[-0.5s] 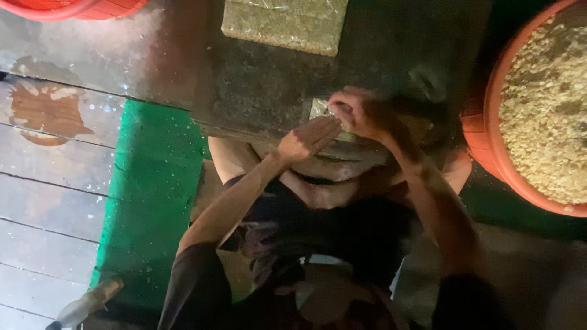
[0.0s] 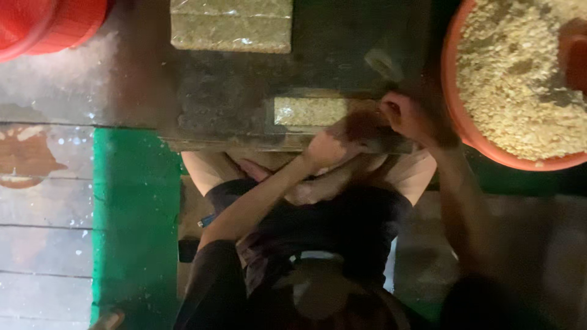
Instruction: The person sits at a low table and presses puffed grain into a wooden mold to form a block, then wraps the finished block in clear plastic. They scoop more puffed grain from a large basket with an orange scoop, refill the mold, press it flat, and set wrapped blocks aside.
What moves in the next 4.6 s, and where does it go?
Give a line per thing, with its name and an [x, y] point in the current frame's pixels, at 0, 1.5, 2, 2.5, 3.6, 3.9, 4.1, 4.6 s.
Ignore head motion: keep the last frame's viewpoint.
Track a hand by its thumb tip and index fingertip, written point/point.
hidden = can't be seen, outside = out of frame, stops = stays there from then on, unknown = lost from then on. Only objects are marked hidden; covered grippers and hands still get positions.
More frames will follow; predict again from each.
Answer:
rectangular wooden mold: [328, 113] [328, 113] [328, 113] [333, 108] [319, 100] [244, 76] [235, 73] [239, 111]
plastic-wrapped puffed grain block: [327, 112] [323, 116] [325, 108] [333, 108] [320, 99] [245, 76] [236, 73] [239, 74]
small wooden press piece: [384, 65] [384, 65] [384, 65] [389, 55] [386, 104] [314, 89] [306, 85] [311, 126]
left hand: [358, 145]/[359, 127] [356, 138]/[367, 116] [347, 131]/[359, 121] [287, 132]/[276, 80] [271, 123]/[247, 75] [209, 100]/[176, 66] [199, 97]/[163, 64] [196, 133]/[162, 105]
right hand: [379, 101]/[381, 98] [383, 117]/[382, 113] outside [372, 71]/[387, 53] [398, 96]/[401, 94] [320, 73]/[317, 58] [316, 68]/[313, 60] [322, 127]/[316, 108]

